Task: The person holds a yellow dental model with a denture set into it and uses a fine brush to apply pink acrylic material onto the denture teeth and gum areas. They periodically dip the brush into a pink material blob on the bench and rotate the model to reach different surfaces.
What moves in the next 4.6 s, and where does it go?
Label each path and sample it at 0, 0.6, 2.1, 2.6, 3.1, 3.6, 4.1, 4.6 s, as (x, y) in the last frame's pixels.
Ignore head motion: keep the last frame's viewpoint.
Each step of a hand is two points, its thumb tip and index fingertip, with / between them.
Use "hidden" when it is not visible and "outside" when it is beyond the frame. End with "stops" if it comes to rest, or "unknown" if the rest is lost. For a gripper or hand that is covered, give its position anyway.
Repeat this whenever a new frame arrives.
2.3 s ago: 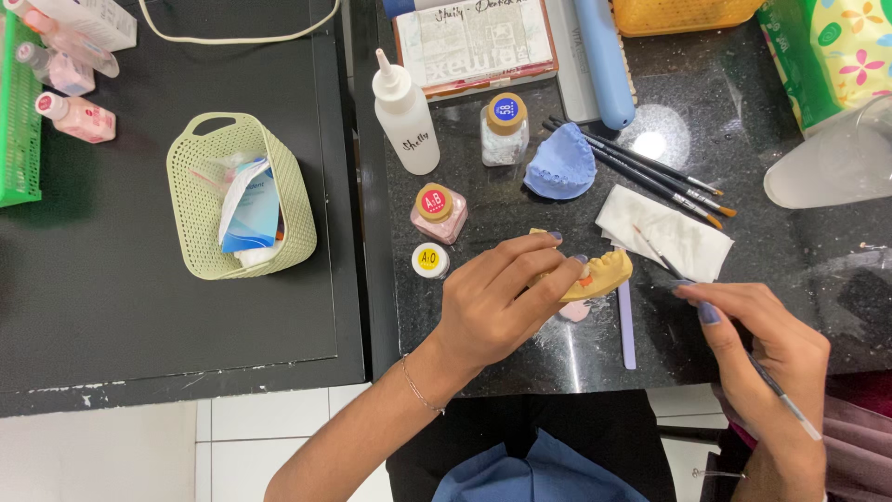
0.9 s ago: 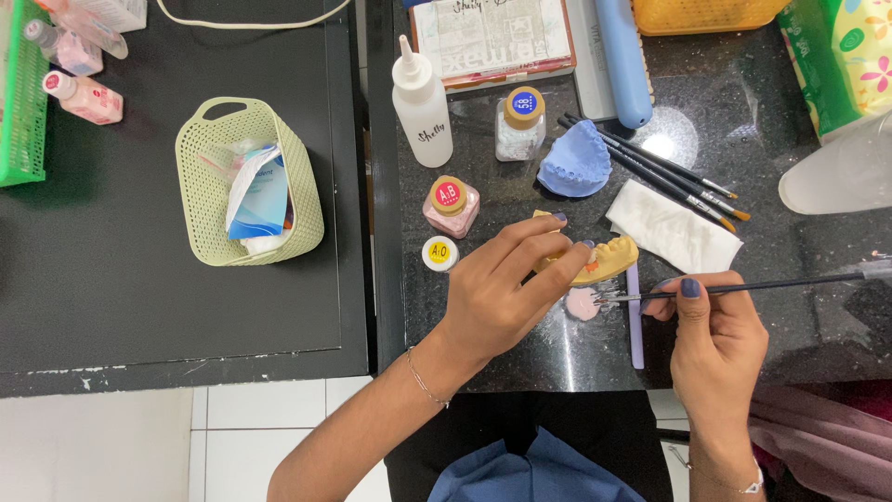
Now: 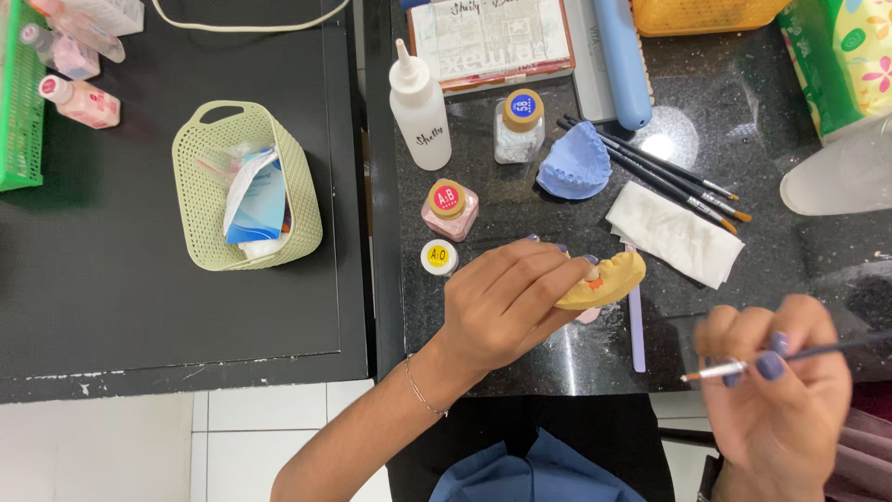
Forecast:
yellow dental model: (602, 283) (615, 337) (615, 327) (616, 323) stops
fine black-handled brush: (794, 356) (756, 439) (715, 430) (714, 423) (703, 426) (706, 428) (717, 423) (722, 421)
small artificial tooth crown: (592, 272) (608, 328) (605, 326) (605, 320) stops
left hand: (592, 298)/(582, 263) (593, 329)/(597, 317) (602, 327)/(586, 328) (597, 325)/(589, 318) (599, 325)/(592, 315) (595, 322)/(592, 318) (597, 322)/(592, 315) (602, 320)/(593, 315)
right hand: (761, 362)/(768, 369) (711, 400)/(714, 387) (655, 375)/(668, 367) (655, 369)/(673, 363) (645, 368)/(661, 361) (657, 376)/(682, 377) (664, 367)/(686, 371) (658, 358)/(681, 368)

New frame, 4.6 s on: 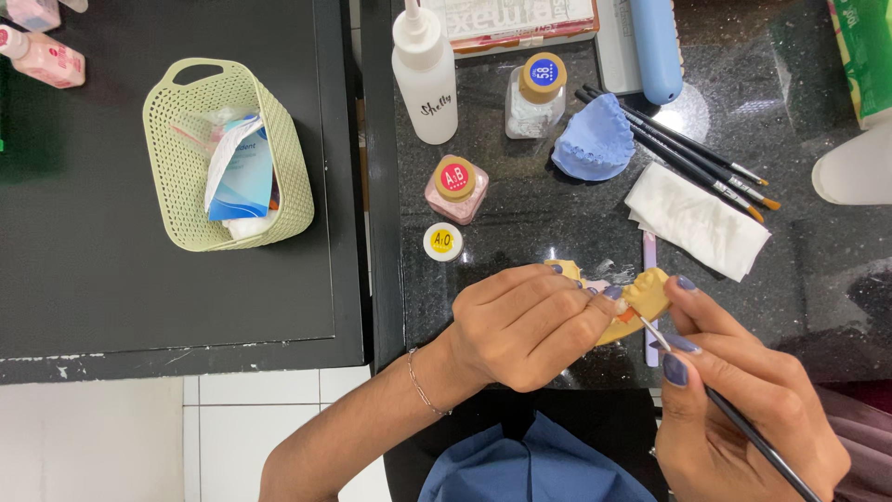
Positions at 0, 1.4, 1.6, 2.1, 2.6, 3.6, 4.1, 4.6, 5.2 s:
fine black-handled brush: (733, 414) (745, 417) (742, 418) (745, 418) (749, 418) (761, 420) (763, 420) (761, 419) (767, 414)

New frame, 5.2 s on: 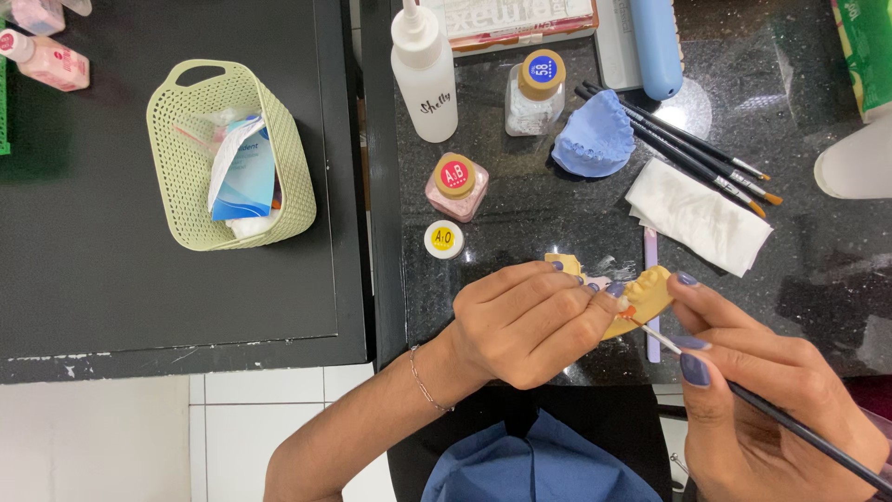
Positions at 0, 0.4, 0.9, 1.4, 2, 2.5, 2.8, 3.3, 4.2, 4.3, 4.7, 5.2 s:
fine black-handled brush: (769, 410) (767, 404) (760, 400) (763, 402) (763, 405) (760, 408) (760, 412) (756, 421) (751, 416) (753, 420) (750, 423) (745, 426)
right hand: (686, 345)/(705, 348) (682, 346)/(703, 347) (671, 350)/(692, 340) (676, 364)/(696, 333) (675, 361)/(690, 341) (670, 361)/(682, 341) (668, 365)/(681, 345) (665, 375)/(678, 353) (667, 373)/(677, 353) (666, 371)/(680, 352) (663, 371)/(675, 354) (660, 386)/(668, 359)

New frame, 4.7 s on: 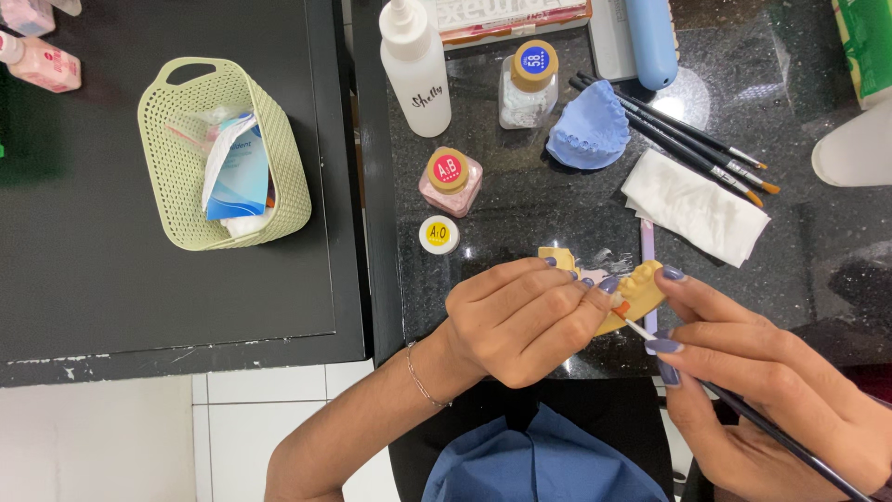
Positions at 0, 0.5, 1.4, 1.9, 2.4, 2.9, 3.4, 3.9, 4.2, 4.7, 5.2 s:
yellow dental model: (626, 297) (627, 297) (626, 299) (627, 302) (626, 301) (625, 302) (621, 325) (624, 325) stops
fine black-handled brush: (748, 413) (743, 415) (742, 417) (742, 426) (737, 423) (733, 422) (763, 431) (745, 430) (734, 434) (744, 432) (812, 393)
small artificial tooth crown: (615, 298) (617, 300) (616, 300) (617, 305) (616, 303) (614, 303) (620, 314) stops
left hand: (607, 302)/(595, 301) (601, 300)/(594, 305) (611, 304)/(594, 302) (596, 304)/(592, 307) (598, 302)/(594, 306) (599, 307)/(595, 301) (620, 331)/(613, 304) (606, 320)/(608, 307) (607, 323)/(606, 310) (594, 320)/(606, 310) (602, 313)/(610, 302)
right hand: (662, 362)/(673, 345) (659, 378)/(666, 351) (657, 375)/(666, 350) (661, 377)/(674, 356) (658, 380)/(662, 353) (659, 389)/(661, 360) (699, 380)/(700, 364) (691, 378)/(688, 360) (674, 402)/(672, 370) (696, 386)/(699, 371) (782, 353)/(759, 328)

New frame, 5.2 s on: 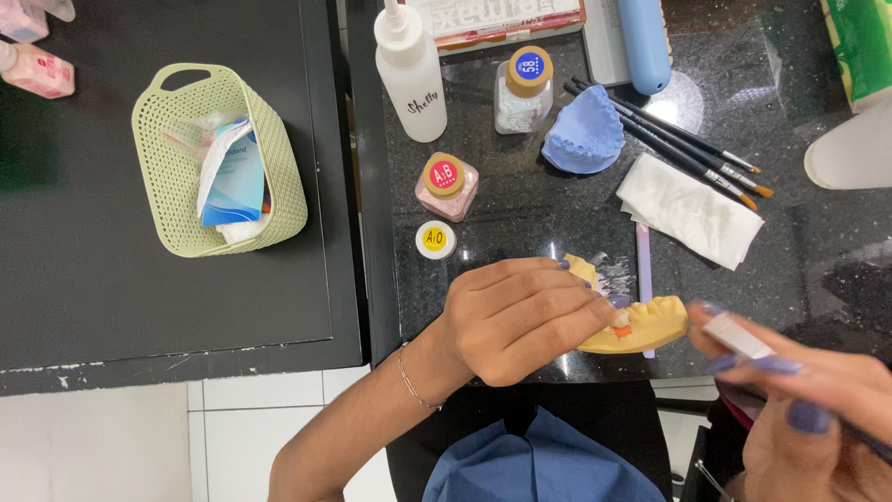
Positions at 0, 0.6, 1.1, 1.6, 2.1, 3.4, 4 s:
yellow dental model: (627, 328) (617, 281) (605, 253) (599, 251) (598, 250) (600, 256) (595, 257)
fine black-handled brush: (808, 395) (745, 344) (727, 335) (724, 333) (722, 332) (729, 334) (730, 338)
small artificial tooth crown: (620, 318) (615, 278) (608, 260) stops
left hand: (599, 316)/(606, 306) (600, 278)/(610, 262) (589, 273)/(596, 247) (593, 273)/(593, 249) (589, 273)/(596, 247) (586, 257)/(592, 241) (589, 270)/(591, 251)
right hand: (778, 356)/(755, 331) (651, 303)/(670, 248) (643, 288)/(666, 247) (639, 287)/(661, 243) (638, 286)/(661, 243) (641, 282)/(662, 247) (639, 285)/(657, 250)

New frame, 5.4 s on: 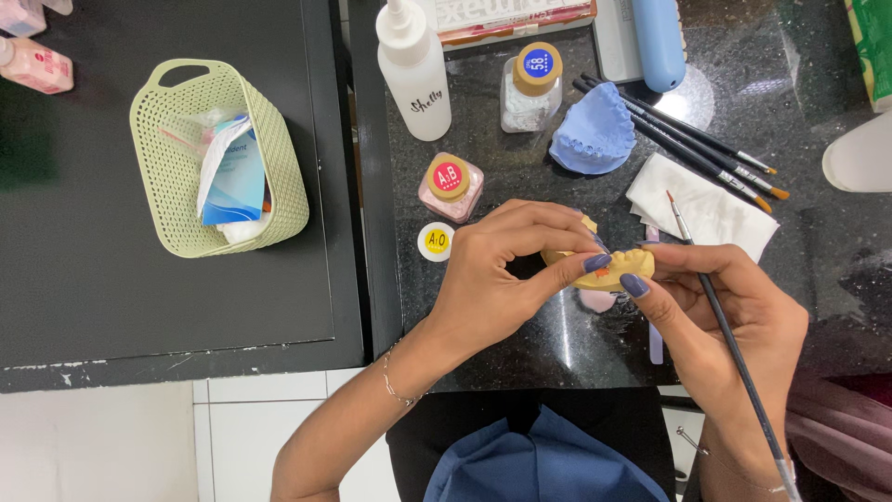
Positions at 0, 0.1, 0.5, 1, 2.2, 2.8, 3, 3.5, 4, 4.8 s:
yellow dental model: (602, 266) (603, 265) (597, 253) (549, 204) stops
fine black-handled brush: (733, 346) (734, 347) (721, 340) (660, 297) (716, 333) (736, 325) (735, 326) (697, 341) (718, 361) (711, 373)
small artificial tooth crown: (605, 255) (605, 256) (592, 237) (605, 261) (605, 270) (612, 260) (607, 253) (585, 222) (589, 208) (594, 213)
left hand: (589, 266)/(593, 246) (589, 267)/(593, 248) (573, 245)/(577, 227) (576, 258)/(590, 248) (582, 264)/(597, 264) (586, 259)/(599, 252) (582, 254)/(598, 245) (555, 218)/(589, 227) (555, 210)/(592, 219) (561, 214)/(596, 224)
right hand: (639, 283)/(656, 248) (639, 283)/(655, 248) (634, 279)/(649, 247) (603, 263)/(620, 217) (630, 282)/(655, 252) (636, 270)/(653, 252) (646, 261)/(651, 243) (647, 266)/(661, 238) (654, 273)/(649, 264) (644, 281)/(642, 264)

